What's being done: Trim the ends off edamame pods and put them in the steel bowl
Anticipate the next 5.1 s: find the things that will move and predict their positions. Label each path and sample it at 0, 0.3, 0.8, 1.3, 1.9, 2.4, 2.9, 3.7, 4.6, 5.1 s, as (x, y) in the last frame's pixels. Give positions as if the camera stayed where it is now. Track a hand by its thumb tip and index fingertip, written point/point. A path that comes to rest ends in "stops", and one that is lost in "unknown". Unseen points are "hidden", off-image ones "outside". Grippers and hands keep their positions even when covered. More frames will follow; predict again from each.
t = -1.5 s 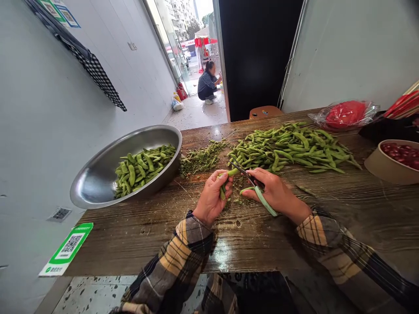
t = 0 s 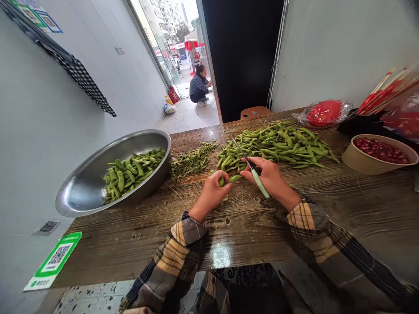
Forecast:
scissors with mint green handles: (252, 169) (248, 179) (243, 184) (244, 184) (242, 183) (241, 184) (246, 176) (249, 172) (250, 168) (275, 150)
handful of edamame pods: (221, 181) (209, 178) (215, 181) (215, 181) (207, 182) (213, 185) (209, 185) hidden hidden hidden
green edamame pod: (234, 179) (219, 168) (226, 176) (224, 178) (216, 172) (220, 174) (218, 178) hidden hidden hidden
small heap of pod trimmings: (216, 203) (216, 203) (216, 203) (216, 203) (216, 203) (216, 203) (216, 203) (216, 203) (207, 160) hidden
left hand: (233, 185)/(230, 184) (221, 173)/(221, 173) (229, 180)/(230, 177) (228, 181)/(225, 182) (214, 172)/(209, 172) (218, 175)/(214, 174) (215, 174)/(211, 174) (160, 165)/(155, 149) (208, 180)/(210, 168) (242, 149)/(234, 143)
right hand: (241, 173)/(242, 161) (237, 187)/(236, 171) (234, 193)/(232, 177) (237, 193)/(234, 179) (234, 193)/(233, 175) (233, 192)/(233, 177) (237, 183)/(239, 170) (241, 177)/(242, 165) (242, 172)/(242, 160) (265, 151)/(263, 142)

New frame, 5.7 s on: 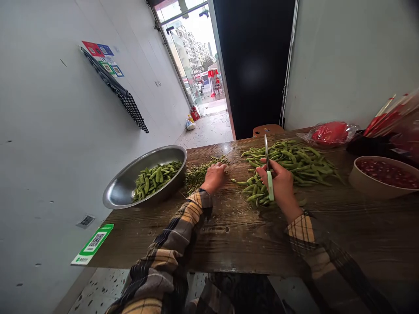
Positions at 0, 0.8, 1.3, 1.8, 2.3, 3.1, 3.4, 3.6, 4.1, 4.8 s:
scissors with mint green handles: (268, 167) (260, 176) (248, 187) (245, 190) (242, 193) stops
green edamame pod: hidden (234, 192) (231, 189) (233, 196) (220, 186) (219, 186) (217, 186) (218, 188) (219, 189) (221, 189)
left hand: (225, 173)/(228, 169) (227, 200)/(231, 198) (231, 196)/(230, 195) (238, 201)/(239, 200) (222, 189)/(226, 187) (223, 189)/(224, 187) (218, 187)/(219, 184) (222, 190)/(223, 187) stops
right hand: (258, 169)/(260, 161) (248, 178)/(251, 169) (238, 191)/(238, 179) (237, 194)/(233, 186) (237, 202)/(235, 186) (237, 201)/(236, 187) (235, 204)/(233, 187) (233, 206)/(230, 188) (232, 205)/(232, 188) (234, 206)/(234, 188)

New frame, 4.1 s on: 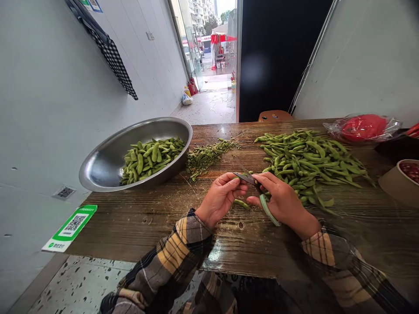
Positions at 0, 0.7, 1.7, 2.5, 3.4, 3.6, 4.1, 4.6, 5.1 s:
scissors with mint green handles: (259, 189) (260, 188) (273, 178) (259, 194) (261, 189) (261, 189) (260, 191) (293, 165) (287, 168)
green edamame pod: (241, 203) (241, 203) (245, 203) (235, 183) (235, 175) (235, 175) (234, 178) hidden hidden
left hand: (241, 181)/(240, 178) (243, 182)/(240, 180) (244, 206)/(246, 205) (247, 185)/(246, 183) (237, 177)/(232, 176) (237, 177)/(233, 176) (232, 173)/(230, 173) (253, 176)/(250, 178) (241, 173)/(241, 174)
right hand: (249, 199)/(249, 179) (250, 199)/(251, 178) (262, 182)/(264, 166) (249, 204)/(247, 183) (250, 198)/(250, 179) (250, 198)/(250, 179) (252, 198)/(250, 182) (279, 167)/(282, 154) (275, 167)/(277, 154)

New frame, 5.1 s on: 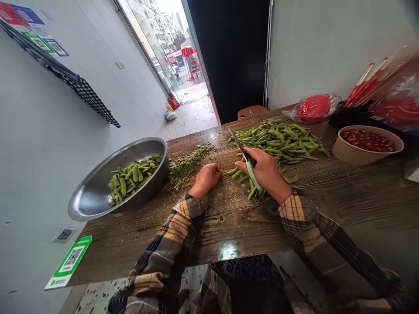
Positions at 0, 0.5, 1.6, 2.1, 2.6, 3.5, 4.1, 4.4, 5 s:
scissors with mint green handles: (247, 160) (237, 176) (236, 179) (233, 183) (244, 165) (242, 168) (237, 182) stops
green edamame pod: (222, 172) (213, 174) (210, 175) (210, 180) (211, 183) hidden hidden hidden hidden
left hand: (220, 174)/(220, 174) (217, 174)/(214, 172) (210, 175)/(209, 174) (215, 179)/(213, 178) (215, 172)/(216, 176) (218, 175)/(220, 175) (215, 174)/(220, 177) (218, 176)/(220, 178) (220, 179)/(222, 182)
right hand: (237, 162)/(238, 151) (231, 187)/(229, 171) (230, 189)/(227, 173) (227, 193)/(223, 178) (234, 168)/(236, 156) (232, 173)/(233, 161) (231, 191)/(227, 176) stops

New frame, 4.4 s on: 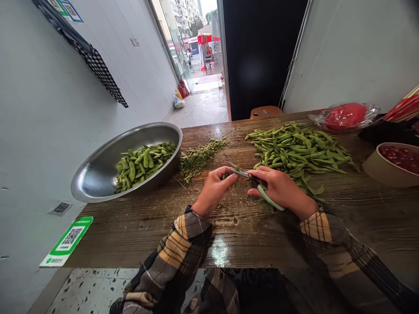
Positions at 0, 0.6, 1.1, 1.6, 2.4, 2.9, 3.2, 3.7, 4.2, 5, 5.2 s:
scissors with mint green handles: (257, 182) (257, 184) (257, 180) (256, 180) (261, 178) (277, 161) (273, 162) (263, 175) (259, 180) stops
green edamame pod: hidden hidden hidden hidden hidden (255, 175) (254, 172) (238, 174) (236, 175) (229, 166) (233, 168)
left hand: (240, 174)/(239, 176) (241, 178)/(241, 181) (235, 173)/(232, 172) (236, 173)/(232, 174) (233, 172)/(232, 170) (256, 171)/(256, 172) (258, 173)/(255, 175) (241, 173)/(241, 169) (245, 178)/(243, 176) (229, 168)/(224, 167) (233, 170)/(228, 169)
right hand: (249, 191)/(246, 175) (249, 193)/(245, 178) (250, 187)/(247, 172) (248, 192)/(245, 172) (252, 184)/(250, 169) (265, 162)/(266, 150) (262, 164)/(263, 152) (254, 182)/(253, 164) (250, 191)/(247, 174) (250, 188)/(249, 169) (249, 188)/(249, 169)

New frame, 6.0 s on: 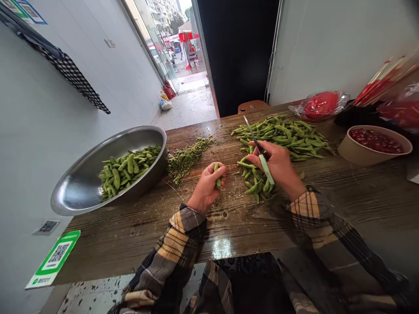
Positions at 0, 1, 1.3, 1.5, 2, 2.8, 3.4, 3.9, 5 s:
scissors with mint green handles: (260, 154) (250, 163) (251, 163) (251, 163) (246, 170) (241, 174) (243, 171) (240, 176) (255, 154)
green edamame pod: (217, 173) (207, 176) (218, 177) (211, 170) hidden hidden hidden hidden hidden
green edamame pod: hidden (222, 163) (233, 173) (232, 174) (229, 176) (214, 172) (203, 167) (211, 171) hidden
left hand: (227, 167)/(223, 169) (217, 167)/(213, 168) (230, 175)/(228, 178) (224, 169)/(225, 171) (237, 179)/(232, 182) (228, 171)/(226, 175) (212, 167)/(208, 164) (220, 171)/(216, 171) (152, 153)/(142, 139)
right hand: (248, 155)/(249, 145) (240, 168)/(238, 157) (241, 171)/(234, 160) (242, 170)/(236, 160) (239, 174)/(231, 163) (233, 186)/(230, 168) (235, 181)/(234, 165) (231, 186)/(229, 169) (245, 157)/(246, 144)

